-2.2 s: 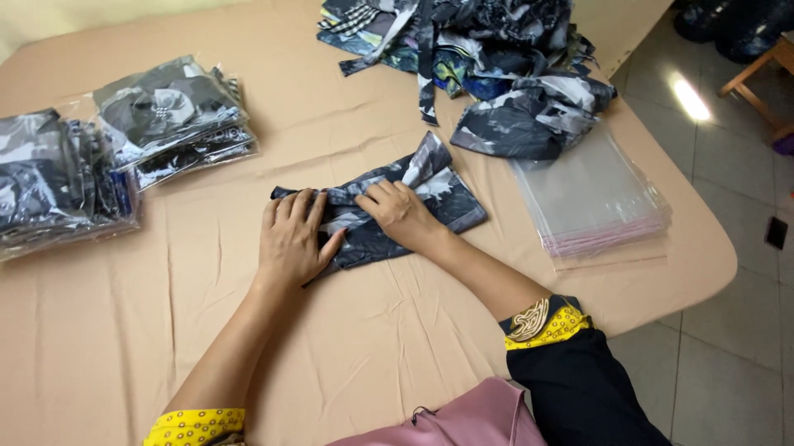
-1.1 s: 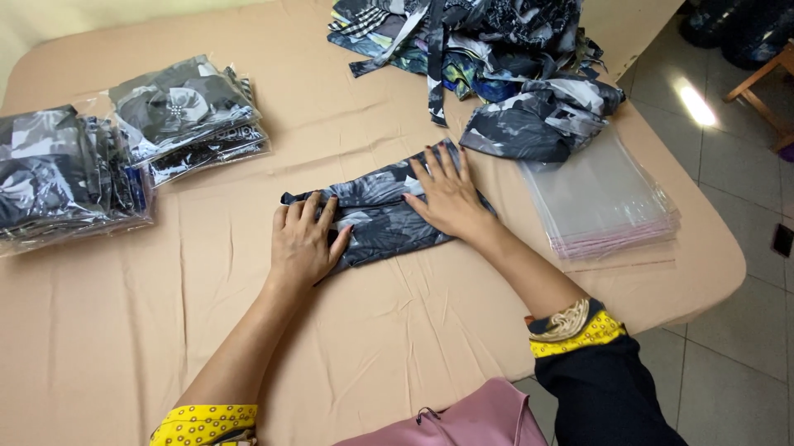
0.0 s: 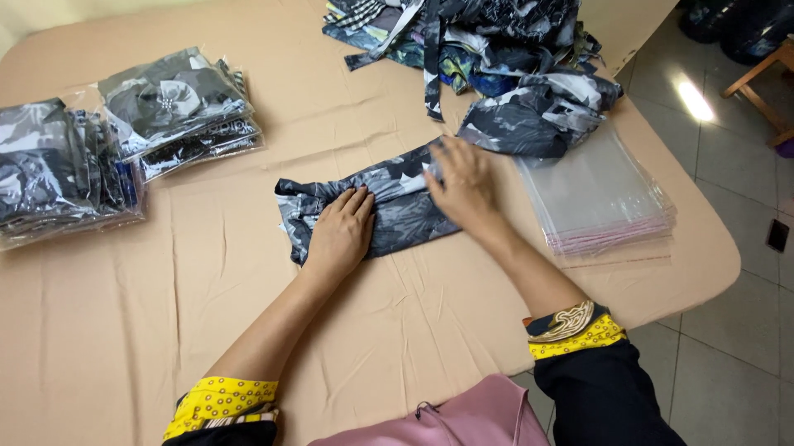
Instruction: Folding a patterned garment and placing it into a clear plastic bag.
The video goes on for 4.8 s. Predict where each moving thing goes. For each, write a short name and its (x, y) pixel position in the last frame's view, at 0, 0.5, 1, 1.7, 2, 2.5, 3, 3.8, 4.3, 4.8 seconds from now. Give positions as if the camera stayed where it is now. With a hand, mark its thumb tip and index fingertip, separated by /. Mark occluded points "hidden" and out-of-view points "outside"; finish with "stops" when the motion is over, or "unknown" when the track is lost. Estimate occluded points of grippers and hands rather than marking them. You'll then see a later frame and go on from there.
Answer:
grey camouflage-patterned garment: (382, 204) (388, 205) (390, 204) (325, 223) (329, 224) (325, 216) (324, 209) (329, 209) (349, 205) (364, 219)
left hand: (373, 216)/(373, 195) (373, 218)/(382, 204) (373, 220)/(384, 204) (382, 225)/(371, 209) (375, 234)/(368, 221) (353, 240)/(348, 233) (361, 271)/(345, 225) (355, 242)/(362, 221) (302, 193)/(309, 194) (331, 237)/(287, 202)
right hand: (427, 176)/(432, 149) (441, 157)/(468, 172) (445, 158)/(456, 159) (295, 208)/(302, 200) (349, 193)/(335, 164) (340, 201)/(331, 169) (340, 210)/(325, 179) (377, 208)/(360, 183) (388, 191)/(385, 158) (406, 188)/(407, 162)

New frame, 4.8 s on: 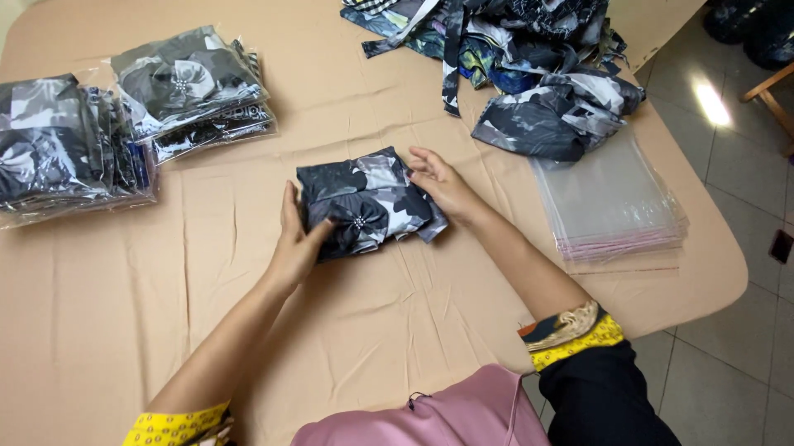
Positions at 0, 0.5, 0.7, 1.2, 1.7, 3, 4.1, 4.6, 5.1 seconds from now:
clear plastic bag: hidden hidden hidden hidden hidden hidden (611, 192) (609, 198) (592, 210)
left hand: (332, 222)/(289, 183) (387, 226)/(390, 206) (383, 194)/(380, 183) (378, 189)/(379, 174) (349, 243)/(351, 200) (355, 214)/(351, 176) (354, 211)/(350, 175) (351, 211)/(347, 175) (351, 209)/(344, 172)
right hand: (411, 176)/(413, 149) (441, 249)/(434, 218) (432, 234)/(426, 216) (385, 246)/(390, 232) (416, 216)/(405, 189) (357, 199)/(358, 161) (571, 198)/(571, 201) (568, 181)/(567, 193) (583, 179)/(574, 177)

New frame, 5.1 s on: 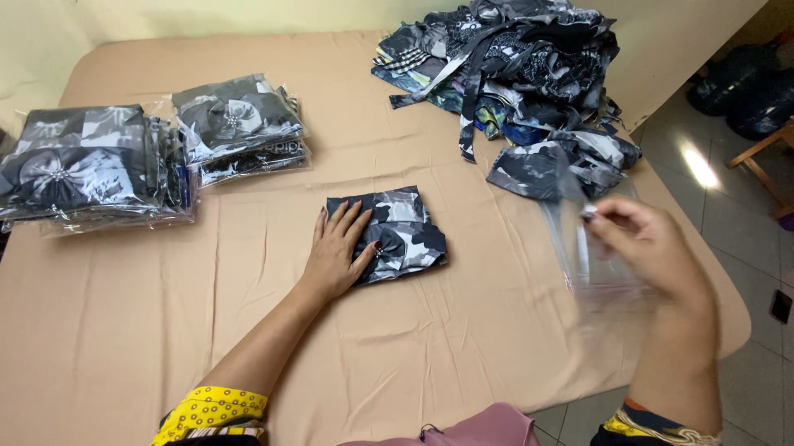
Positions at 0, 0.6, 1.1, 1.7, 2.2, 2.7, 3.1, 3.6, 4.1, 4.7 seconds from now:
grey camouflage-patterned garment: (386, 234) (380, 234) (380, 234) (378, 231) (378, 233) (417, 217) (455, 204) (452, 204) (452, 202) (459, 199)
clear plastic bag: (602, 254) (388, 241) (362, 225) (359, 223) (354, 226) (354, 227) (356, 232) (358, 229) (362, 234) (351, 244)
left hand: (375, 245)/(370, 210) (338, 214)/(339, 191) (307, 207)/(310, 181) (307, 205)/(313, 186) (307, 204)/(313, 184) (308, 204)/(314, 184) (306, 200)/(300, 182) (337, 212)/(309, 170) (346, 229)/(352, 205) (374, 305)/(372, 277)
right hand: (592, 226)/(584, 224) (335, 260)/(340, 254) (422, 208)/(426, 198) (404, 229)/(412, 224) (404, 231)/(412, 212) (433, 214)/(446, 172) (487, 190)/(473, 163) (447, 201)/(471, 187) (435, 227)/(464, 193) (463, 217)/(477, 196)

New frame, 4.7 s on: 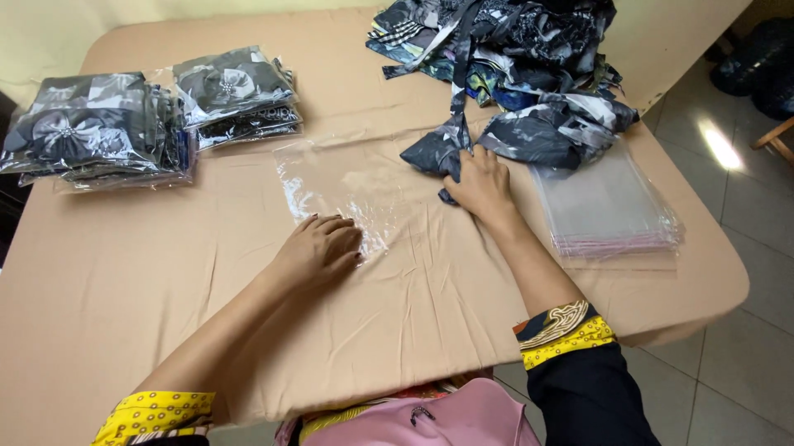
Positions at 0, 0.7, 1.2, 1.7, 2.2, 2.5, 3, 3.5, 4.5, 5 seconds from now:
grey camouflage-patterned garment: (444, 159) (395, 168) (387, 183) (388, 184) (390, 183) (392, 182) (409, 172) (419, 168) (352, 259) (366, 228)
clear plastic bag: (337, 198) (367, 181) (372, 174) (372, 170) (373, 172) (371, 168) stops
left hand: (357, 257)/(358, 232) (376, 227)/(379, 205) (375, 229)/(369, 212) (375, 235)/(367, 216) (366, 226)/(371, 224) (363, 218)/(364, 218) (349, 224)/(367, 204) (350, 222)/(364, 201) (346, 204)/(352, 190) (337, 196)/(347, 183)
right hand: (449, 178)/(464, 159) (407, 199)/(418, 166) (403, 218)/(406, 179) (405, 218)/(408, 179) (407, 216)/(408, 176) (408, 215)/(410, 178) (423, 205)/(430, 171) (429, 202)/(436, 172) (381, 281)/(369, 240) (393, 252)/(384, 216)

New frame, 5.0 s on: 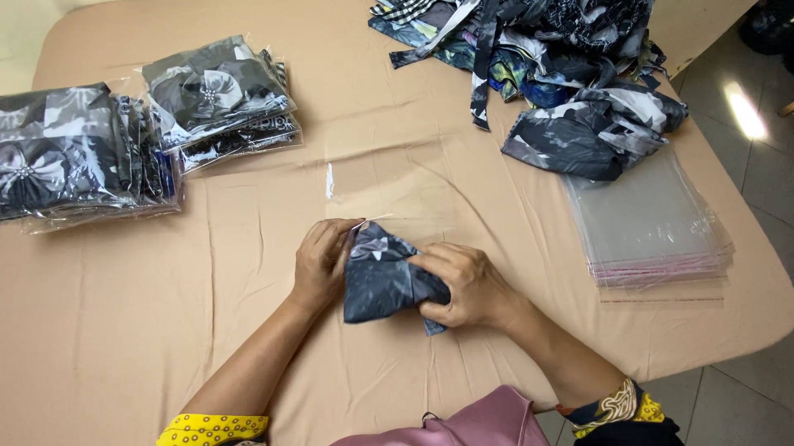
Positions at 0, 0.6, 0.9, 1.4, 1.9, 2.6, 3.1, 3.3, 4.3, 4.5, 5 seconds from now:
grey camouflage-patterned garment: (388, 276) (406, 249) (409, 246) (411, 241) (418, 235) (414, 238) (421, 227) (416, 225) (410, 239) (409, 231) (392, 233)
clear plastic bag: (387, 196) (385, 179) (383, 185) (383, 187) (374, 193) (386, 198) (395, 193) (394, 190) (386, 187) (385, 189) (381, 205)
left hand: (351, 235)/(362, 220) (358, 249)/(376, 224) (358, 259)/(382, 233) (358, 260)/(378, 231) (384, 279)/(405, 257) (379, 265)/(395, 236) (378, 260)/(392, 228) (385, 266)/(400, 238) (384, 264)/(401, 234) (382, 267)/(399, 233) (380, 275)/(396, 236)
right hand: (420, 303)/(408, 262) (433, 280)/(427, 242) (435, 273)/(440, 195) (433, 269)/(425, 217) (432, 265)/(434, 213) (421, 274)/(426, 208) (428, 253)/(440, 198) (425, 251)/(434, 200) (416, 287)/(398, 264) (438, 266)/(417, 248) (425, 273)/(403, 231)

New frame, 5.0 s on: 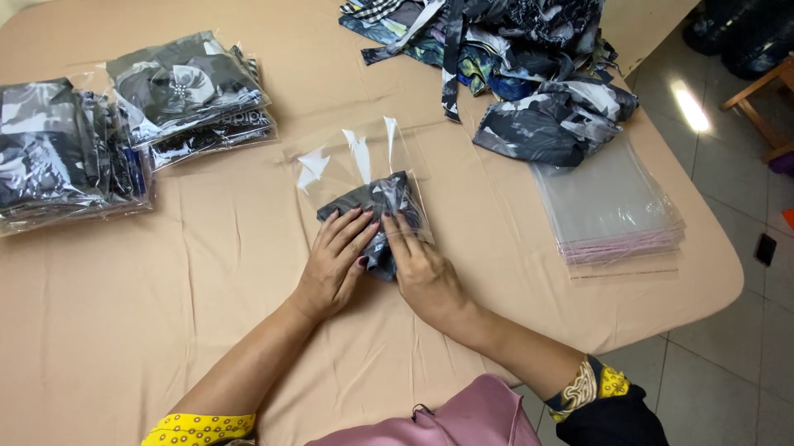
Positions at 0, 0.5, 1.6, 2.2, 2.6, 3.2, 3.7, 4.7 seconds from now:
grey camouflage-patterned garment: (375, 221) (363, 203) (369, 202) (371, 196) (361, 185) (352, 176) (365, 180) (360, 202)
clear plastic bag: (363, 193) (356, 188) (355, 177) (356, 182) (357, 182) (356, 183) (367, 190) (366, 209)
left hand: (365, 260)/(379, 223) (361, 258)/(367, 216) (367, 259)/(382, 229) (370, 263)/(387, 233) (372, 264)/(388, 233) (373, 264)/(388, 235) (362, 253)/(378, 220) (338, 193)/(333, 150)
right hand: (408, 259)/(385, 218) (376, 262)/(373, 215) (372, 270)/(381, 209) (364, 290)/(372, 246) (367, 271)/(368, 237) (369, 256)/(349, 215) (380, 268)/(387, 217) (359, 193)/(364, 148)

